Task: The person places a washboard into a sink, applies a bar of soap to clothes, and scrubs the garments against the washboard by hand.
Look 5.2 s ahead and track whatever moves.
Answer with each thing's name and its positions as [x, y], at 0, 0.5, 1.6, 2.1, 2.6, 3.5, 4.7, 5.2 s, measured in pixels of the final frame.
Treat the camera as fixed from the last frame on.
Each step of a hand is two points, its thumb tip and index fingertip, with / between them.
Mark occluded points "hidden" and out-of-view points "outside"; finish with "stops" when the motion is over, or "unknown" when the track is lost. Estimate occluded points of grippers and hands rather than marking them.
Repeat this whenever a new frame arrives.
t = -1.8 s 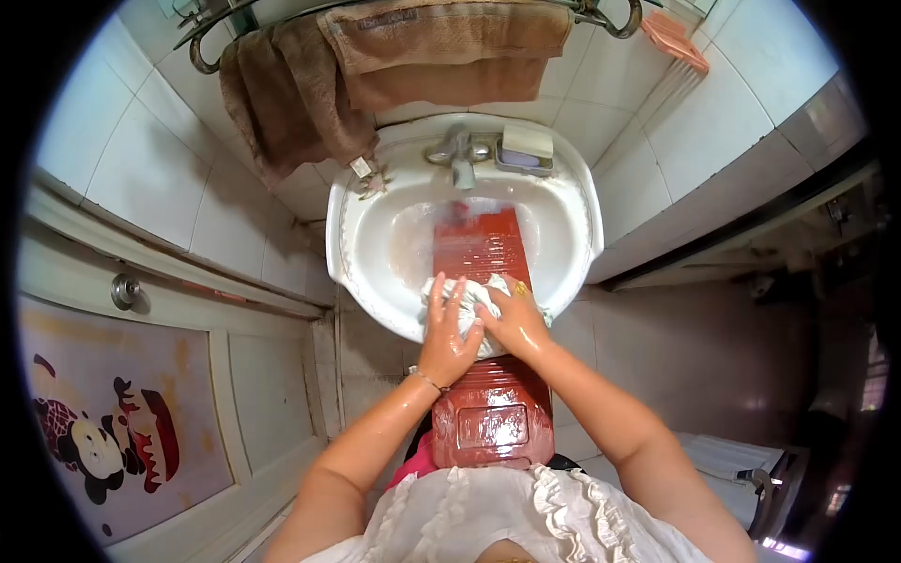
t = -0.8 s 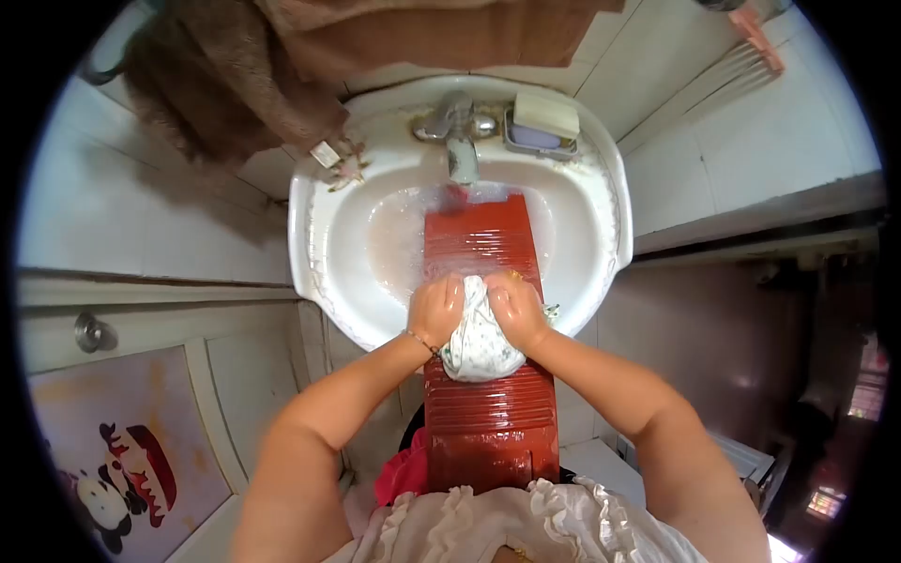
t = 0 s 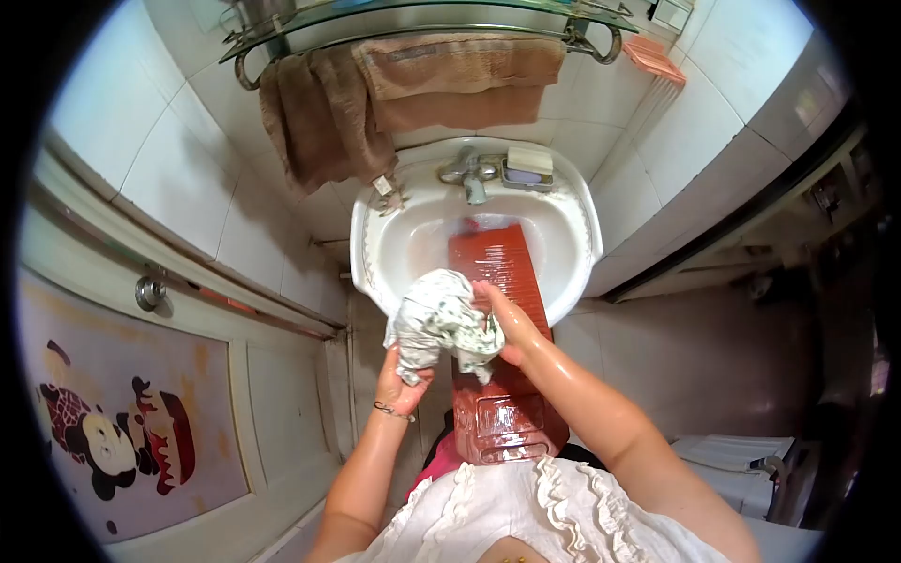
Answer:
white floral garment: [442, 324] [388, 179] [386, 186] stops
red-brown washboard: [500, 342] [496, 336] [507, 341] [544, 335] [518, 353] [490, 348] stops
red bra: hidden hidden hidden [458, 264] [445, 292] [486, 275] [499, 297] [518, 303]
left hand: [395, 340]/[411, 332] [404, 226]/[403, 192] [464, 306]/[452, 297] [472, 275]/[464, 260] [460, 280]/[458, 270] [476, 319]/[486, 293] [427, 260]/[425, 258] [514, 331]/[526, 317]
right hand: [483, 283]/[465, 290] [504, 334]/[509, 312] [550, 338]/[558, 330] [593, 338]/[579, 350] [592, 336]/[574, 350] [537, 346]/[542, 351] [566, 307]/[559, 285] [572, 330]/[582, 302]

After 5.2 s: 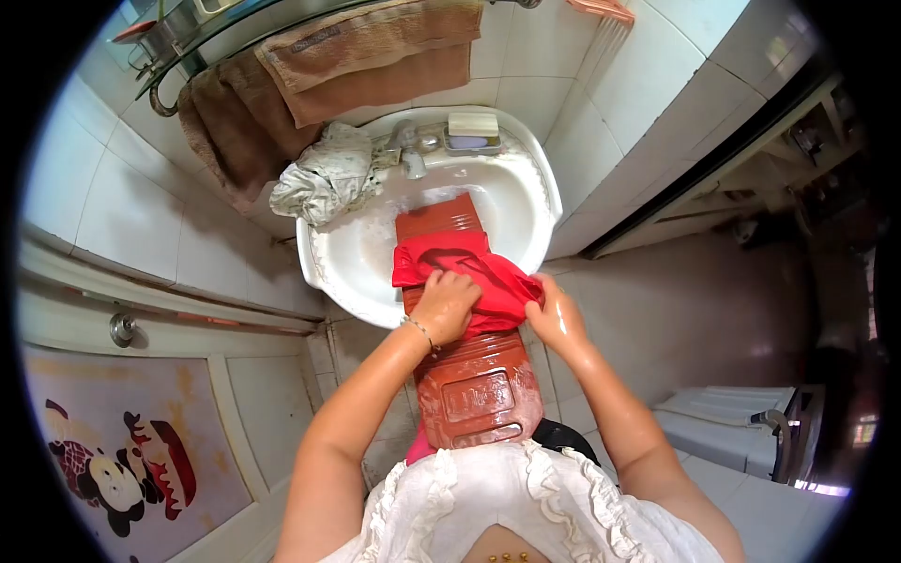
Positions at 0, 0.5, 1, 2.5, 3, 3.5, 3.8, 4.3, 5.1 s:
red bra: [467, 279] [460, 259] [441, 256] [433, 272] [409, 257] [442, 268] [450, 264] [443, 264] [445, 286]
cream bar of soap: [473, 124] [473, 124] [473, 124] [473, 124] [473, 124] [473, 124] [465, 122] [465, 123] [423, 271]
left hand: [467, 308]/[479, 293] [471, 333]/[458, 288] [461, 275]/[470, 257] [431, 305]/[423, 275] [371, 280]/[372, 270] [453, 276]/[455, 261] [440, 323]/[447, 308] [438, 326]/[445, 310] [454, 357]/[463, 340]
right hand: [530, 301]/[538, 269] [515, 293]/[520, 283] [463, 335]/[471, 294] [484, 315]/[481, 291] [516, 327]/[506, 328] [493, 164]/[494, 143] [465, 135]/[474, 109] [459, 142]/[469, 114] [415, 299]/[401, 285]

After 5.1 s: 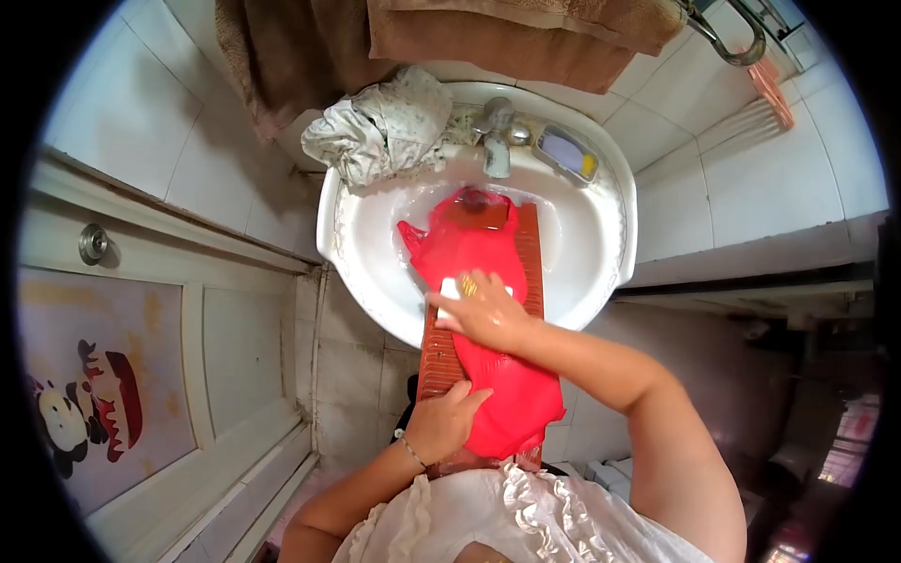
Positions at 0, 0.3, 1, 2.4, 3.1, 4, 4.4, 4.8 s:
red bra: [487, 324] [487, 324] [529, 357] [492, 337] [517, 328] [533, 327] [507, 367] [505, 370]
cream bar of soap: [465, 291] [501, 255] [612, 366] [503, 331] [512, 376] [514, 381] [494, 335] [498, 333]
left hand: [470, 409]/[486, 393] [466, 407]/[482, 392] [525, 345]/[548, 331] [484, 435]/[482, 427] [481, 263]/[493, 236] [519, 280]/[546, 239] [507, 438]/[514, 394] [499, 433]/[502, 405]
right hand: [445, 323]/[433, 299] [484, 259]/[487, 236] [625, 327]/[613, 316] [481, 344]/[480, 311] [482, 388]/[485, 356] [486, 392]/[493, 356] [474, 339]/[478, 304] [478, 340]/[480, 308]

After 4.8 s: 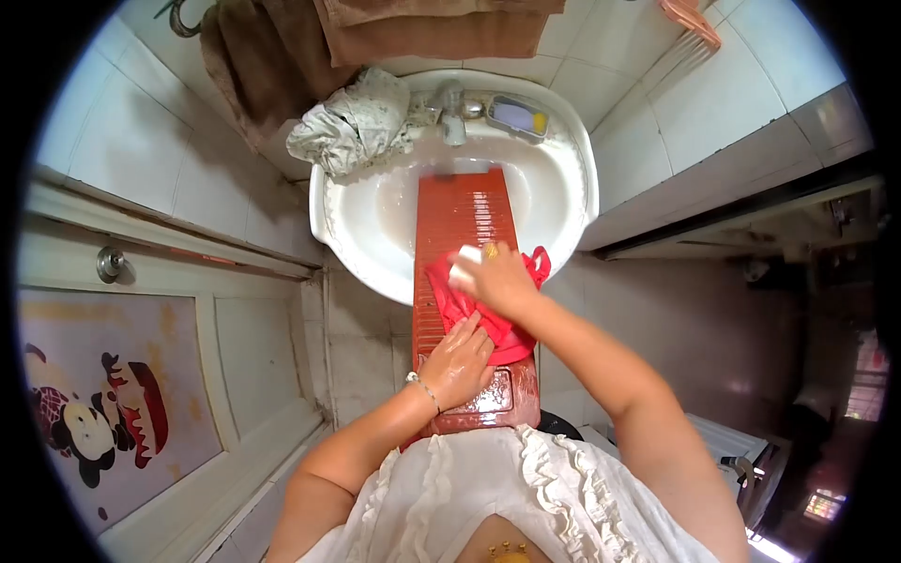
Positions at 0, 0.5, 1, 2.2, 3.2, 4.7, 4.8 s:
red bra: [486, 307] [484, 304] [486, 304] [491, 304] [482, 296] [470, 293] [470, 293]
cream bar of soap: [470, 269] [515, 265] [509, 290] [551, 117] hidden hidden hidden
left hand: [491, 367]/[489, 340] [486, 368]/[484, 343] [486, 369]/[481, 349] [473, 279]/[467, 268] [465, 258]/[454, 234] [448, 249]/[455, 242] [434, 247]/[439, 239]
right hand: [458, 283]/[456, 256] [500, 272]/[508, 249] [456, 297]/[461, 260] [525, 258]/[529, 250] [518, 220]/[513, 199] [474, 239]/[464, 222] [477, 238]/[469, 221]

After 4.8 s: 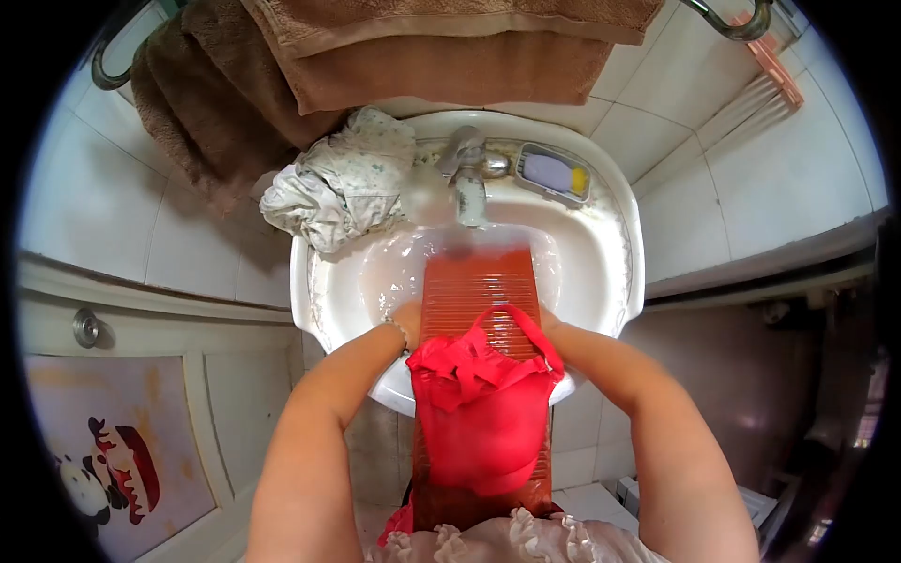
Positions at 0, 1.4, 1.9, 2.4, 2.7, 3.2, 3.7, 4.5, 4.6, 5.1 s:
red bra: [484, 404] [484, 404] [486, 420] [488, 415] [483, 387] [479, 404] [478, 334] [483, 406] [482, 359] [486, 391]
left hand: [443, 338]/[450, 324] [403, 315]/[384, 297] [478, 408]/[480, 380] [471, 390]/[468, 356] [460, 333]/[470, 307] [449, 396]/[425, 361] [471, 334]/[465, 304] [480, 436]/[486, 402] [478, 358]/[482, 328] [486, 427]/[483, 390]
right hand: [496, 333]/[486, 308] [559, 158]/[545, 159] [476, 411]/[480, 370] [478, 400]/[476, 361] [477, 348]/[480, 321] [472, 406]/[490, 371] [479, 329]/[483, 303] [491, 429]/[508, 399] [490, 346]/[504, 321] [490, 420]/[503, 395]

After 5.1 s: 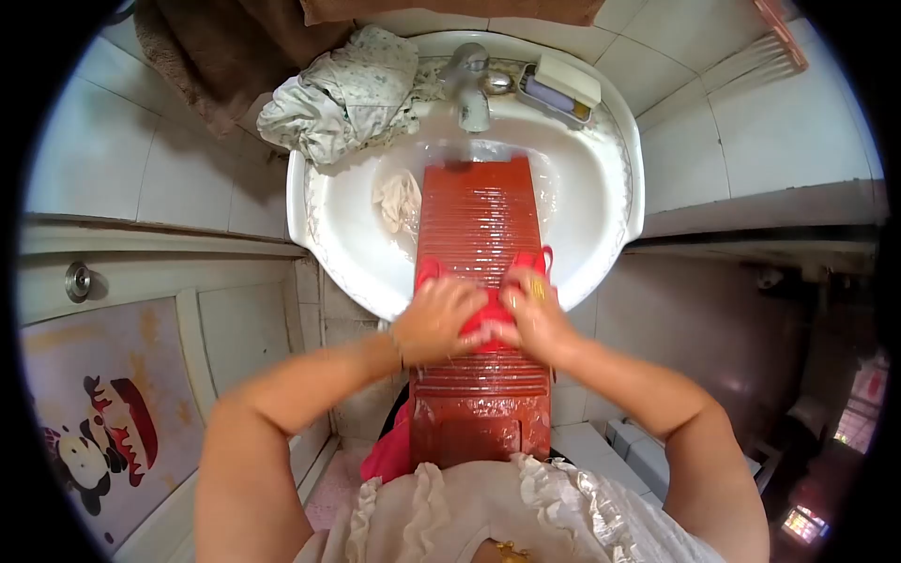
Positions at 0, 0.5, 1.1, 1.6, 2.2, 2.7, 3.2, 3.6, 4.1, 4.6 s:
red bra: [484, 305] [480, 322] [489, 332] [491, 318] [488, 250] [479, 352] [477, 272] [482, 321] [481, 330] [471, 241]
left hand: [486, 336]/[483, 297] [473, 365]/[473, 314] [467, 339]/[475, 290] [476, 342]/[476, 289] [477, 258]/[474, 214] [467, 363]/[470, 321] [482, 330]/[494, 291] [472, 349]/[470, 310] [493, 400]/[483, 335] [480, 276]/[473, 230]
right hand: [490, 329]/[504, 303] [488, 331]/[501, 323] [487, 317]/[501, 294] [492, 323]/[516, 284] [491, 241]/[509, 209] [482, 360]/[500, 334] [476, 221]/[495, 208] [484, 335]/[488, 318] [496, 341]/[503, 323] [489, 221]/[497, 228]

